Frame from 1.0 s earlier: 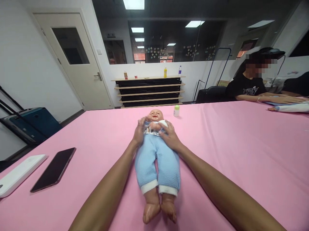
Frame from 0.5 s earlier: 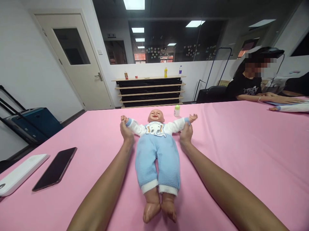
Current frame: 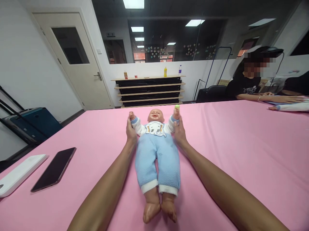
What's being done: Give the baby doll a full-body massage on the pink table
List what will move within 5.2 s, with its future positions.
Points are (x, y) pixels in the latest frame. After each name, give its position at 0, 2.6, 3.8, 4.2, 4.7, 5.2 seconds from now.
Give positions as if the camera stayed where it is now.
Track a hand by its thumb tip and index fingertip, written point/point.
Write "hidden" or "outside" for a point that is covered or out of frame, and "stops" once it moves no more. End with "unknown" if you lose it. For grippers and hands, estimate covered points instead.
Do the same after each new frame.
left hand: (129, 119)/(136, 115) (121, 131)/(112, 130) unknown
right hand: (175, 124)/(177, 116) (187, 127)/(188, 123) (191, 125)/(193, 124) (191, 124)/(189, 124) (190, 124)/(190, 123) (184, 126)/(192, 118)

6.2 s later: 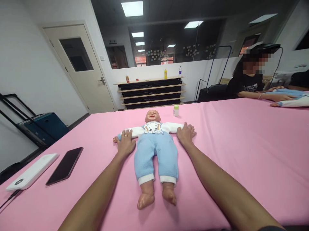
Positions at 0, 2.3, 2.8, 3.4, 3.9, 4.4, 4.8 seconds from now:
left hand: (132, 139)/(131, 130) (127, 128)/(125, 126) (143, 118)/(141, 118) (141, 118)/(140, 119) (131, 142)/(129, 139) (130, 143)/(128, 142) (137, 115)/(135, 115)
right hand: (181, 128)/(185, 123) (183, 123)/(188, 119) (165, 115)/(167, 114) (165, 116)/(167, 115) (178, 136)/(183, 136) (181, 137)/(183, 134) (170, 112)/(171, 109)

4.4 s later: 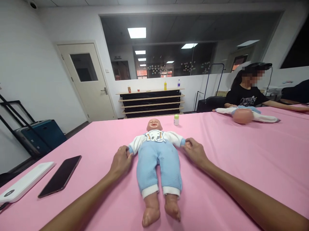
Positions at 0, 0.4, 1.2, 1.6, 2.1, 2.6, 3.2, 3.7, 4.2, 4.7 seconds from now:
left hand: (131, 152)/(130, 150) (139, 123)/(137, 123) (137, 123)/(134, 119) (132, 151)/(131, 151) (132, 137)/(131, 133) unknown
right hand: (183, 146)/(185, 142) (171, 120)/(172, 118) (173, 120)/(175, 118) (181, 148)/(184, 146) (183, 134)/(185, 129) (165, 124)/(168, 125) (172, 119)/(174, 119) (180, 151)/(183, 150) (183, 127)/(183, 126) (168, 124)/(168, 124)

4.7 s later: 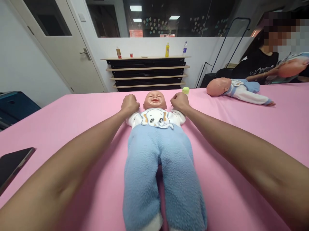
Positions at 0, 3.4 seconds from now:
right hand: (174, 101)/(173, 100) (210, 131)/(206, 136)

